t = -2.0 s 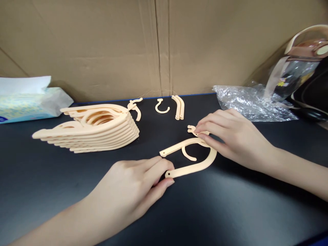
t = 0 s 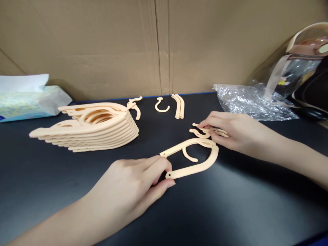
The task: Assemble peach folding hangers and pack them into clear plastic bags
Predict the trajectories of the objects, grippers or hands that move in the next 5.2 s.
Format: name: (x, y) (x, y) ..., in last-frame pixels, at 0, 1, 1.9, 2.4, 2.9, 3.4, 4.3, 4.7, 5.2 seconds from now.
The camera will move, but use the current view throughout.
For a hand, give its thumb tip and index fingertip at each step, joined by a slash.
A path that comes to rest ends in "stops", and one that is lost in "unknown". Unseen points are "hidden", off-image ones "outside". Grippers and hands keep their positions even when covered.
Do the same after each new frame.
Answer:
peach folding hanger body with hook: (198, 156) (197, 158) (191, 154) stops
peach hanger arm extension: (214, 130) (218, 131) (189, 172) (182, 165) (185, 160) (183, 163) (160, 168) (159, 173) (164, 176)
left hand: (169, 176)/(165, 181) (173, 182)/(165, 183) (165, 175)/(166, 184) (156, 169)/(159, 179) (162, 172)/(162, 177) (164, 172)/(171, 167) (160, 172)/(162, 184) (154, 169)/(172, 164) (156, 173)/(171, 175)
right hand: (209, 129)/(200, 131) (206, 129)/(200, 124) (194, 172)/(183, 179) (194, 162)/(180, 156) (196, 151)/(194, 156) (198, 159)/(196, 163) (200, 183)/(188, 180) (194, 171)/(193, 173) (190, 176)/(197, 173)

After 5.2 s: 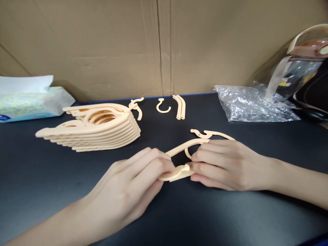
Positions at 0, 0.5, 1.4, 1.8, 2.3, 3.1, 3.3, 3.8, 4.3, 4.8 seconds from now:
peach folding hanger body with hook: (191, 156) (194, 152) (204, 145) (203, 145) (203, 147) (201, 151) (201, 151) (201, 153) (201, 154) (198, 153)
peach hanger arm extension: (167, 176) (152, 201) (162, 175) (164, 176) (162, 184) hidden hidden hidden hidden hidden
left hand: (159, 172)/(173, 174) (178, 200)/(154, 196) (170, 180)/(158, 187) (164, 176)/(161, 189) (177, 186)/(159, 190) (172, 187)/(158, 198) (171, 182)/(160, 193) (170, 183)/(161, 192) (174, 188)/(160, 197) (174, 186)/(159, 197)
right hand: (192, 176)/(198, 173) (195, 168)/(197, 171) (199, 166)/(196, 172) (194, 172)/(200, 175) (194, 175)/(202, 180) (194, 181)/(204, 187) (193, 177)/(204, 185) (196, 177)/(208, 188) (197, 180)/(209, 188) (192, 179)/(200, 178)

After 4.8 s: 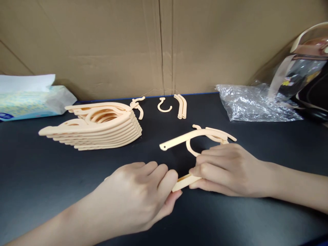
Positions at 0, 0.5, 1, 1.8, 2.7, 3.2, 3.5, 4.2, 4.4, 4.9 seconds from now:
peach folding hanger body with hook: (200, 152) (209, 147) (217, 145) (208, 143) (201, 145) (201, 148) (201, 146) (192, 165) (188, 166) (180, 175)
peach hanger arm extension: hidden (113, 177) (124, 173) (182, 159) (188, 165) (192, 168) (182, 175) (171, 154) (171, 152) (174, 152)
left hand: (176, 185)/(160, 196) (169, 195)/(155, 210) (173, 215)/(165, 220) (158, 183)/(177, 186) (174, 192)/(183, 191) (172, 193)/(185, 191) (172, 187)/(183, 189) (169, 161)/(167, 154) (164, 158)/(168, 151) (171, 169)/(173, 160)
right hand: (194, 178)/(201, 177) (199, 141)/(197, 144) (203, 126)/(195, 126) (205, 129)/(196, 130) (200, 134)/(187, 136) (201, 135)/(186, 137) (201, 136)/(187, 138) (201, 149)/(188, 155) (198, 157)/(188, 156) (195, 171)/(184, 168)

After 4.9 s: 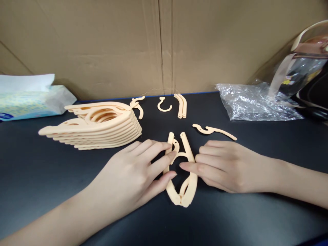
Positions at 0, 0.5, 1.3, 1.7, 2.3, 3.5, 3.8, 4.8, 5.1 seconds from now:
peach folding hanger body with hook: (181, 174) (164, 183) (162, 175) (163, 174) (163, 168) (171, 159) (171, 158) (173, 160) (173, 160)
peach hanger arm extension: (174, 151) (164, 150) (165, 144) (168, 143) (168, 138) (171, 137) (173, 135) (175, 137) (175, 138)
peach hanger arm extension: (213, 130) (213, 130) (212, 130) (211, 132) (210, 143) (206, 144) (210, 147) (210, 156) (208, 157)
left hand: (171, 168)/(173, 159) (152, 160)/(159, 159) (182, 180)/(166, 147) (166, 164)/(167, 149) (160, 158)/(171, 148) (169, 168)/(165, 175) (171, 168)/(167, 174) (170, 170)/(171, 175) (171, 171)/(172, 175)
right hand: (196, 171)/(185, 167) (193, 195)/(188, 176) (199, 133)/(204, 132) (206, 137)/(208, 139) (205, 144)/(203, 151) (201, 146)/(197, 150) (199, 151)/(202, 160) (196, 160)/(208, 166) (199, 160)/(208, 165)

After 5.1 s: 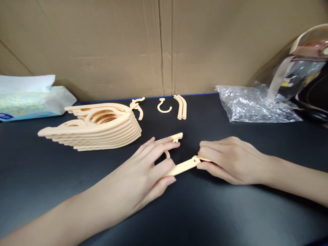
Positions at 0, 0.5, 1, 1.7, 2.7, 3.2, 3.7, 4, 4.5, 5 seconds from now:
peach folding hanger body with hook: (173, 163) (173, 165) (175, 168) (166, 170) (168, 173) (167, 174) (166, 175) (166, 174) (166, 177) (167, 177)
peach hanger arm extension: (175, 140) (175, 143) (179, 146) (167, 141) (172, 139) stops
peach hanger arm extension: (207, 160) (205, 163) (209, 171) (212, 173) (201, 158) (199, 163) (197, 162) (195, 164) (192, 173) (192, 177)
left hand: (170, 174)/(171, 178) (170, 176)/(171, 179) (170, 178)/(171, 183) (162, 162)/(171, 164) (174, 183)/(176, 142) (167, 165)/(177, 148) (167, 166)/(175, 152) (165, 164)/(175, 152) (165, 165)/(176, 151) (167, 165)/(176, 148)
right hand: (198, 162)/(207, 167) (199, 164)/(208, 165) (200, 167)/(210, 168) (205, 164)/(207, 169) (201, 150)/(186, 159) (195, 177)/(189, 165) (193, 170)/(193, 161) (192, 170)/(193, 162) (195, 217)/(187, 171) (200, 228)/(181, 173)

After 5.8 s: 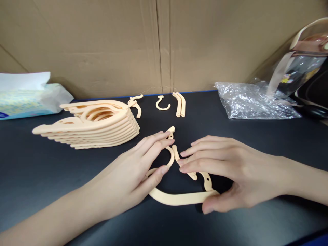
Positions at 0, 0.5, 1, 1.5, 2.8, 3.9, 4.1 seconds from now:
peach folding hanger body with hook: (165, 175) (168, 170) (168, 168) (168, 166) (168, 166) (170, 164) (171, 161)
peach hanger arm extension: (170, 137) (172, 138) (173, 139) (173, 139) hidden (177, 142) (172, 138)
peach hanger arm extension: (190, 171) (185, 170) (184, 166) (181, 169) (182, 167) (182, 159) (182, 149)
left hand: (166, 166)/(176, 143) (168, 169)/(177, 143) (176, 194)/(178, 144) (176, 189)/(177, 146) unknown
right hand: (199, 215)/(181, 174) (197, 201)/(183, 176) (194, 182)/(185, 170) (196, 177)/(185, 175) (193, 174)/(189, 173) (190, 160)/(188, 159) (192, 150)/(184, 148)

